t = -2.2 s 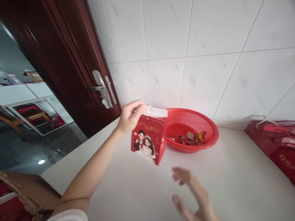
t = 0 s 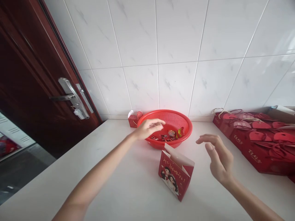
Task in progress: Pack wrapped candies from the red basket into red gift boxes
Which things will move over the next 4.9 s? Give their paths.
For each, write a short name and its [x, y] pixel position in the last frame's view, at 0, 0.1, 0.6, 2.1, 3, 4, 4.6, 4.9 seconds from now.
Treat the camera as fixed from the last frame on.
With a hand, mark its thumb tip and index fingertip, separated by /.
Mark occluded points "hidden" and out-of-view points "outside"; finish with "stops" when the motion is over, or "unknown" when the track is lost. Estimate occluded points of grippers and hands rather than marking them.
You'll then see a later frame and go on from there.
red snack packet with golden pastry picture: hidden hidden hidden [170, 130] [186, 128] [208, 127] [218, 121] [215, 121]
left hand: [163, 130]/[166, 128] [160, 137]/[161, 138] [172, 146]/[171, 140] [168, 130]/[170, 125] [178, 123]/[177, 123] [160, 145]/[160, 139] [169, 133]/[167, 124] [176, 130]/[179, 126]
right hand: [206, 143]/[198, 145] [200, 140]/[197, 146] [184, 152]/[184, 157] [184, 152]/[183, 157] [183, 127]/[183, 127] [204, 130]/[200, 133] [212, 123]/[209, 126] [208, 123]/[206, 126]

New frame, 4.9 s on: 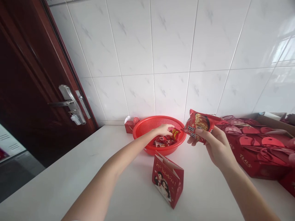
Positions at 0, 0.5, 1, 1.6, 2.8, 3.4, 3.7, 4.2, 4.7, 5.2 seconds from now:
red gift box with bride and groom picture: [167, 180] [167, 180] [167, 180] [167, 180] [167, 180] [170, 180] [172, 178] [173, 177] [173, 176] [172, 174]
red snack packet with golden pastry picture: [201, 126] [195, 128] [194, 128] [191, 130] hidden hidden hidden hidden hidden hidden
red snack packet with cartoon couple and yellow label: [175, 133] [174, 134] [168, 131] [163, 132] [174, 139] [160, 154] [162, 149] [163, 152] [165, 154] [167, 158]
small red wrapped candy: hidden hidden hidden hidden [142, 160] [151, 170] [152, 170] [155, 172] [148, 172] [147, 171]
left hand: [171, 136]/[174, 132] [175, 137]/[174, 136] [162, 133]/[164, 130] [159, 131]/[160, 128] [161, 147]/[162, 149] [167, 155]/[163, 162] [167, 158]/[165, 154] [171, 160]/[171, 156] [169, 165]/[170, 157] [171, 167]/[169, 156]
right hand: [195, 128]/[194, 131] [190, 130]/[190, 130] [189, 130]/[189, 130] [185, 132]/[186, 132] [183, 135]/[179, 127] [170, 155]/[166, 149] [172, 154]/[169, 148] unknown

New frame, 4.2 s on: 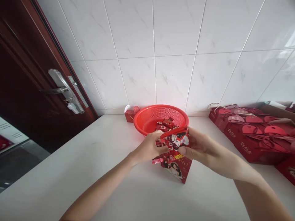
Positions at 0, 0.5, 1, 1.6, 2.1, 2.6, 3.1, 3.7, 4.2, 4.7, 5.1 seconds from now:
red gift box with bride and groom picture: [177, 163] [176, 162] [174, 160] [174, 157] [173, 158] [176, 155] [176, 155] [177, 156] [178, 156] [181, 162] [181, 162]
red snack packet with cartoon couple and yellow label: [177, 138] [176, 141] [176, 146] hidden hidden hidden hidden hidden hidden hidden hidden
small red wrapped candy: [158, 159] [151, 158] [150, 157] [150, 157] [160, 138] [173, 130] [180, 136] [176, 149] hidden hidden hidden
left hand: [174, 147]/[174, 144] [172, 152]/[173, 145] [174, 154]/[172, 144] [174, 153]/[170, 144] [168, 125]/[171, 122] [175, 133]/[172, 126] [174, 139]/[174, 143] [174, 152]/[181, 142] [175, 157]/[184, 139] [170, 130]/[172, 125] [160, 138]/[164, 141]

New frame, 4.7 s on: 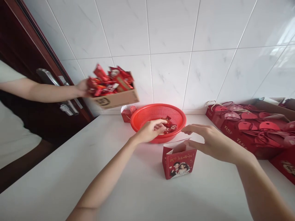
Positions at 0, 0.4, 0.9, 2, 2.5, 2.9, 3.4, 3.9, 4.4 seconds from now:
red gift box with bride and groom picture: [179, 161] [179, 161] [179, 161] [179, 161] [180, 160] [180, 160] [179, 161] [178, 158] [179, 154]
dark red wrapped candy with white emblem: hidden hidden hidden [176, 121] [195, 118] [191, 130] [178, 148] hidden hidden
left hand: [167, 129]/[169, 125] [158, 138]/[162, 141] [163, 133]/[158, 135] [175, 126]/[171, 119] [177, 146]/[178, 152] [179, 150]/[182, 136] [181, 160]/[186, 137] [174, 145]/[183, 137] [171, 131]/[173, 118]
right hand: [186, 139]/[180, 134] [189, 137]/[182, 133] [189, 138]/[184, 136] [183, 122]/[180, 115] [199, 115]/[199, 116] [196, 125]/[193, 127] [184, 141]/[180, 143] [188, 145]/[183, 129] [182, 133]/[176, 130]

